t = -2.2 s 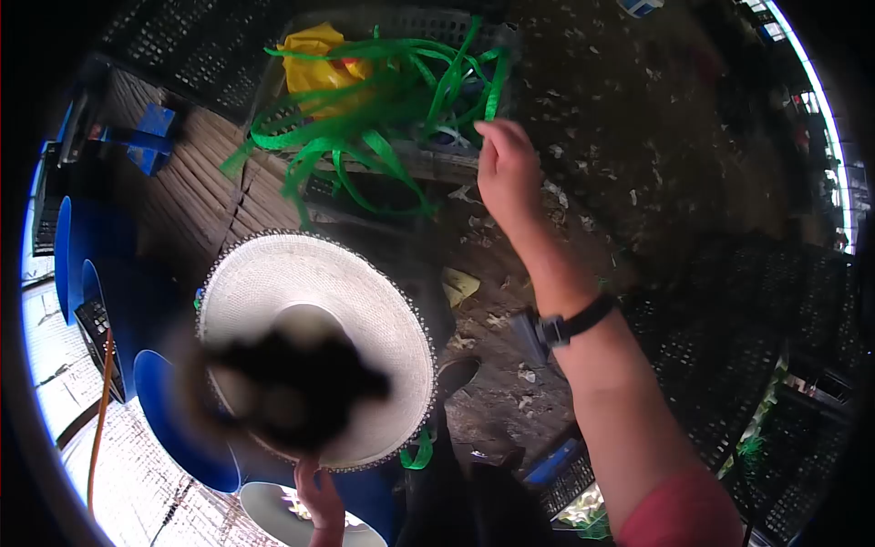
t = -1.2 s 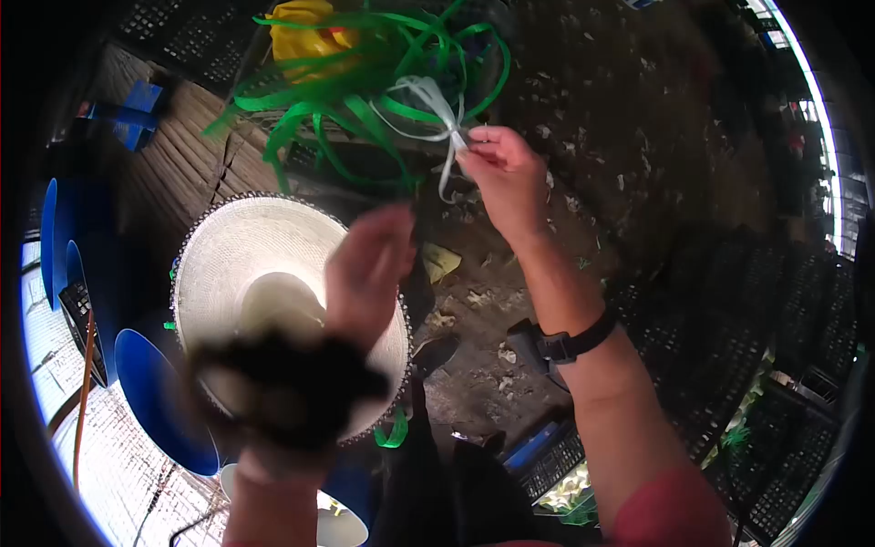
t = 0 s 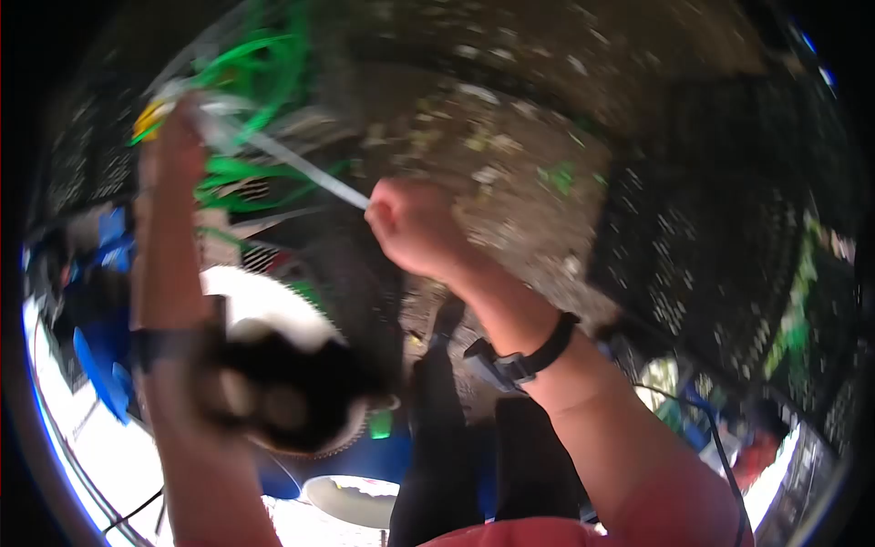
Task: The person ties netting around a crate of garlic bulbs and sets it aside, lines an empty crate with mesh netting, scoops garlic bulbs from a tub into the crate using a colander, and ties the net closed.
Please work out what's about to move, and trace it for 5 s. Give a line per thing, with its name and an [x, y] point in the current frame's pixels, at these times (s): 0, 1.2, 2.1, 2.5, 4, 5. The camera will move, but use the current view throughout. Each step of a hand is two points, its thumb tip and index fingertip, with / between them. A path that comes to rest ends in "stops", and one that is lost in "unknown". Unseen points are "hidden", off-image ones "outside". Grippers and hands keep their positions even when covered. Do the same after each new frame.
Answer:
single white plastic tie: [312, 171] [649, 456] hidden hidden hidden [633, 426]
green mesh netting: hidden [666, 450] [654, 434] [642, 437] [639, 443] [643, 430]
left hand: [184, 103]/[194, 97] [635, 469]/[634, 467] [639, 425]/[637, 426] [635, 427]/[635, 428] [654, 426]/[631, 434] [640, 426]/[640, 427]
right hand: [380, 208]/[380, 211] [657, 468]/[652, 458] [652, 440]/[652, 439] [648, 426]/[648, 422] [634, 428]/[629, 428] [635, 428]/[626, 430]

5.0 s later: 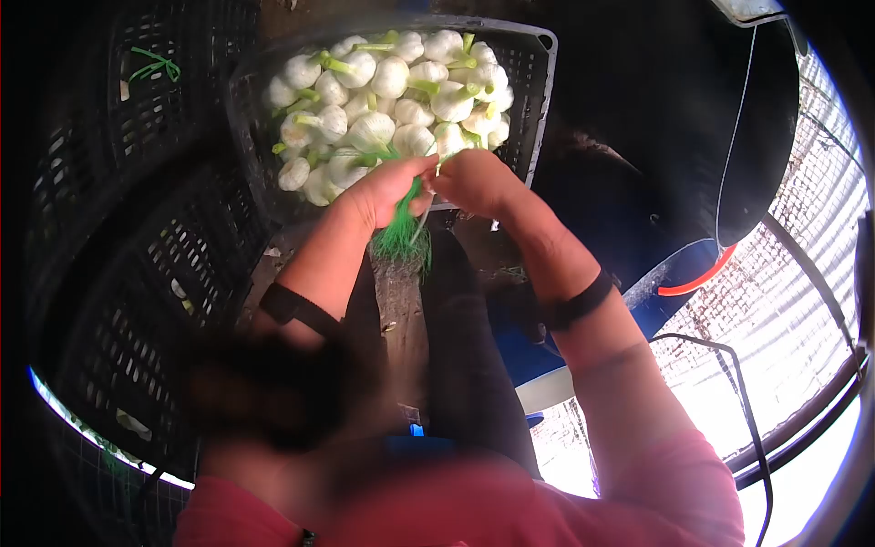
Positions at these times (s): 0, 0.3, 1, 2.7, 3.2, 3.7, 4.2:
single white plastic tie: [436, 175] [467, 142] [374, 194] hidden [345, 237] [394, 203] [433, 179]
green mesh netting: [403, 219] [402, 218] [448, 199] [423, 213] [388, 172] [423, 214] [394, 214]
left hand: [438, 156]/[427, 178] [436, 153]/[423, 181] [429, 151]/[424, 172] [411, 160]/[418, 176] [410, 169]/[424, 174] [415, 159]/[419, 175] [418, 170]/[425, 176]
right hand: [434, 186]/[448, 190] [468, 126]/[481, 142] [395, 210]/[367, 213] [429, 193]/[422, 196] [395, 221]/[387, 229] [429, 201]/[417, 205] [453, 157]/[453, 159]

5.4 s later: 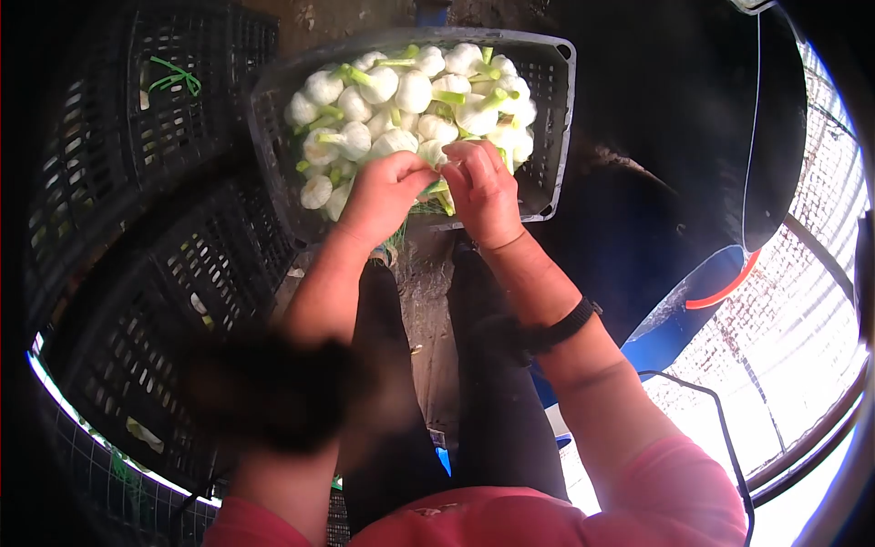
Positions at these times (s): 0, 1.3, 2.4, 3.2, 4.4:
single white plastic tie: [439, 164] [439, 160] [459, 167] [434, 162] [444, 159]
green mesh netting: [410, 205] [452, 204] stops
left hand: [431, 173]/[434, 169] [414, 156]/[410, 153] [438, 160]/[442, 152] [430, 156]/[436, 160] [420, 167]/[421, 165]
right hand: [452, 165]/[453, 150] [458, 165]/[464, 158] [479, 159]/[475, 171] [457, 180]/[455, 171] [468, 156]/[471, 154]

